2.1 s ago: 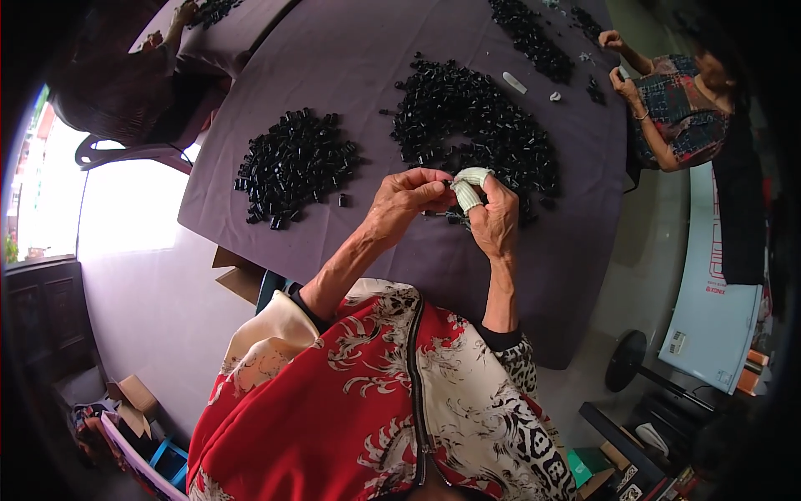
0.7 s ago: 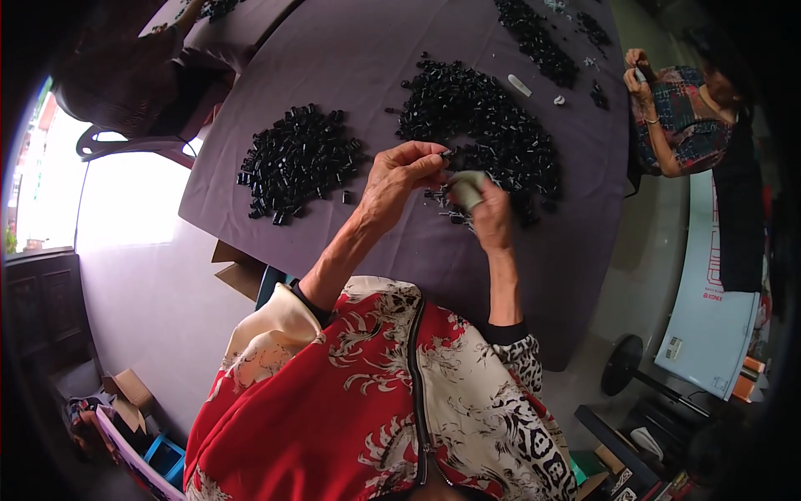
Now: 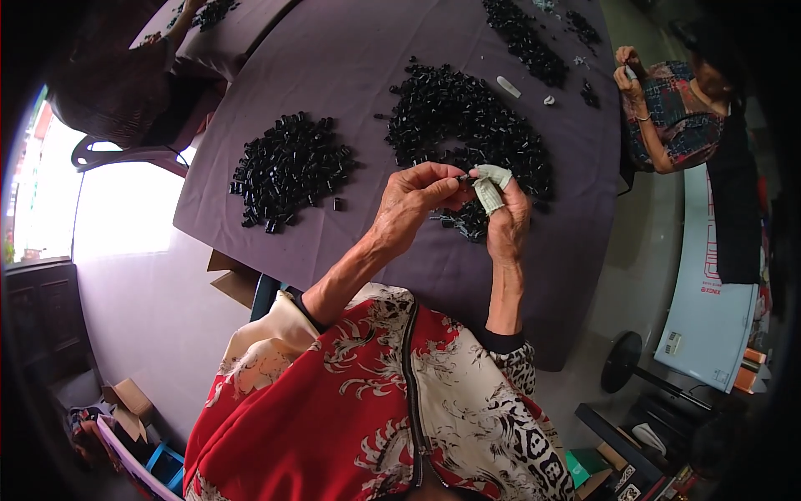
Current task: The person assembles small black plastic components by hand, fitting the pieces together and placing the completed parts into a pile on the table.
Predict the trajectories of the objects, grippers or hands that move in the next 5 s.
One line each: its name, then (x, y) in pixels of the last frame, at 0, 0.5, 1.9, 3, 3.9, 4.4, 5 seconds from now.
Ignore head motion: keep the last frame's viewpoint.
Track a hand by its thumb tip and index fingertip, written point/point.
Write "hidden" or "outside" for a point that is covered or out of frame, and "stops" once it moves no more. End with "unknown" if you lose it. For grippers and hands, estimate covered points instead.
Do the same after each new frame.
small black plastic piece: (461, 179) (454, 175) (463, 180) (454, 181) (452, 226) (433, 217) hidden
left hand: (454, 178)/(462, 177) (446, 177)/(454, 173) (456, 182)/(462, 179) (448, 182)/(453, 184) (449, 229)/(449, 234) (424, 218)/(425, 220) (363, 182)/(361, 173)
right hand: (486, 184)/(477, 171) (460, 194)/(470, 179) (485, 186)/(486, 166) (468, 198)/(468, 180) (449, 237)/(460, 233) (445, 234)/(455, 227) (446, 218)/(445, 218)

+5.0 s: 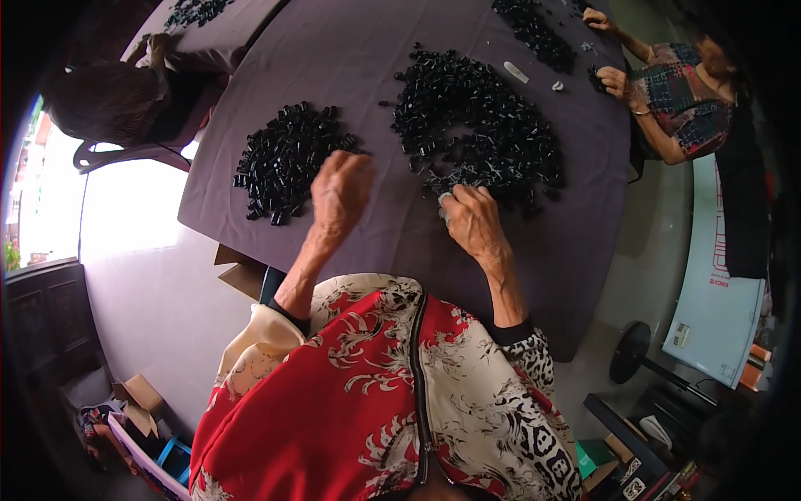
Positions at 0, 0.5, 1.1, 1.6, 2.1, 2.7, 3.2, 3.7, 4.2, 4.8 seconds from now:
small black plastic piece: hidden hidden (412, 160) (432, 170) (447, 180) (451, 165) (451, 167) (453, 169) (455, 170) (459, 172)
left hand: (368, 171)/(365, 162) (438, 205)/(438, 214) (412, 167)/(403, 163) (428, 173)/(429, 172) (442, 184)/(447, 176) (441, 174)/(447, 167) (444, 171)/(450, 165) unknown
right hand: (454, 206)/(452, 206) (458, 215)/(456, 204) (463, 204)/(462, 196) (463, 188)/(461, 178) (464, 186)/(463, 175) (466, 169)/(467, 159) (466, 173)/(466, 162) (429, 188)/(425, 180) (478, 175)/(470, 158) (478, 178)/(473, 162)

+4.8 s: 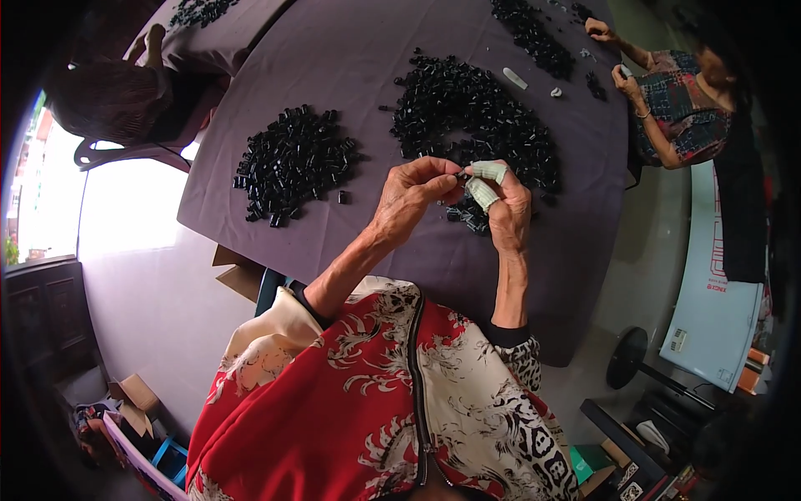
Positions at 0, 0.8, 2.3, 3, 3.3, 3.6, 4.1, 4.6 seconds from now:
small black plastic piece: (458, 177) (471, 181) (460, 178) (456, 180) (457, 183) (457, 185) (458, 187) (466, 192)
black plastic shell: (466, 178) (482, 174) (466, 177) (461, 184) (462, 186) (462, 188) (463, 190) (468, 196)
left hand: (453, 177)/(459, 174) (465, 182)/(470, 179) (456, 177)/(461, 176) (452, 180)/(458, 175) (452, 181)/(457, 177) (452, 184)/(456, 188) (452, 182)/(458, 188) (461, 192)/(463, 199)
right hand: (476, 183)/(472, 167) (494, 177)/(484, 164) (471, 194)/(474, 167) (467, 197)/(473, 179) (468, 198)/(472, 177) (468, 203)/(468, 182) (471, 204)/(475, 191) (468, 205)/(475, 198)

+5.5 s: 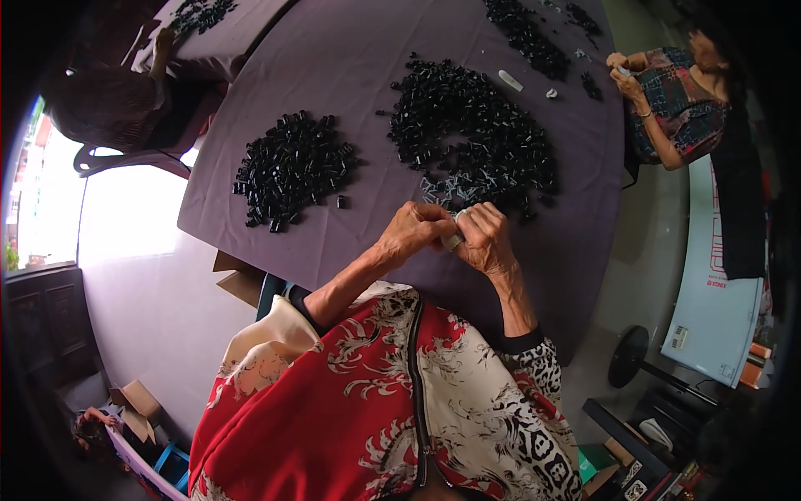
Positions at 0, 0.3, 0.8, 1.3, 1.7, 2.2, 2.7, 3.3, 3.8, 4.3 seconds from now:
left hand: (452, 225)/(451, 229) (401, 186)/(400, 183) (356, 167)/(354, 159) (435, 186)/(438, 179) (421, 203)/(423, 196) (427, 204)/(425, 197) (428, 185)/(434, 175) (431, 181)/(435, 176) (451, 195)/(457, 187) (457, 180)/(462, 173)
right hand: (450, 231)/(463, 225) (459, 213)/(468, 202) (471, 209)/(467, 200) (476, 212)/(470, 201) (460, 210)/(455, 203) (454, 208)/(452, 202) (464, 209)/(462, 201) (474, 202)/(469, 191) (472, 194)/(473, 187) (475, 176)/(477, 168)

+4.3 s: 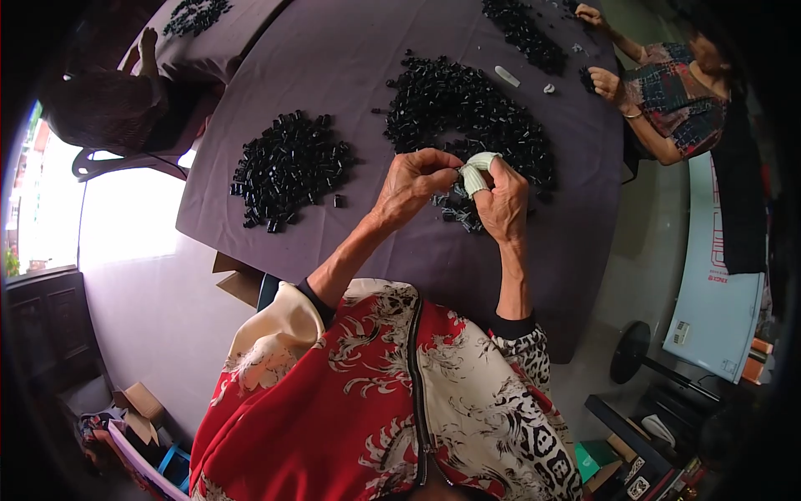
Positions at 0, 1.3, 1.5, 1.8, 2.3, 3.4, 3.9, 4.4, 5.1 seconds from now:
small black plastic piece: (458, 170) (445, 165) (458, 178) (458, 176) (462, 175) (472, 179) (467, 182) (466, 180) hidden
left hand: (453, 176)/(458, 169) (440, 166)/(442, 162) (451, 178)/(454, 173) (451, 176)/(453, 171) (457, 177)/(459, 172) (464, 185)/(467, 179) (462, 185)/(464, 183) (459, 181)/(463, 186) (469, 199)/(470, 206)
right hand: (472, 172)/(473, 163) (464, 198)/(467, 178) (468, 192)/(471, 174) (469, 190)/(473, 175) (478, 191)/(479, 176) (489, 187)/(483, 170) (482, 188)/(475, 172) (471, 192)/(475, 181) (468, 210)/(478, 203)

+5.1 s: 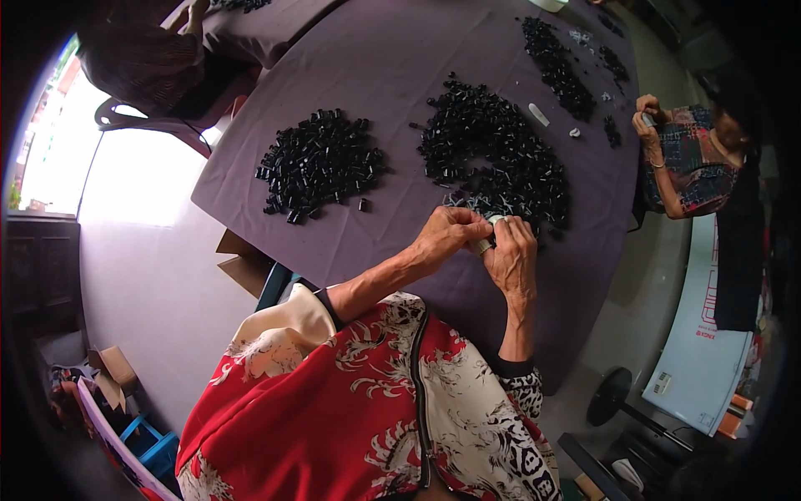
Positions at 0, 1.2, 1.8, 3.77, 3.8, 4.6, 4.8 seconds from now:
left hand: (489, 226)/(488, 232) (455, 228)/(453, 227) (387, 179)/(385, 172) (474, 206)/(479, 202) (475, 206)/(480, 203) (480, 198)/(485, 195) (476, 191)/(480, 190)
right hand: (484, 236)/(496, 231) (470, 245)/(485, 244) (478, 230)/(478, 223) (501, 215)/(497, 203) (501, 215)/(497, 203) (495, 206)/(498, 192) (493, 208)/(499, 189)

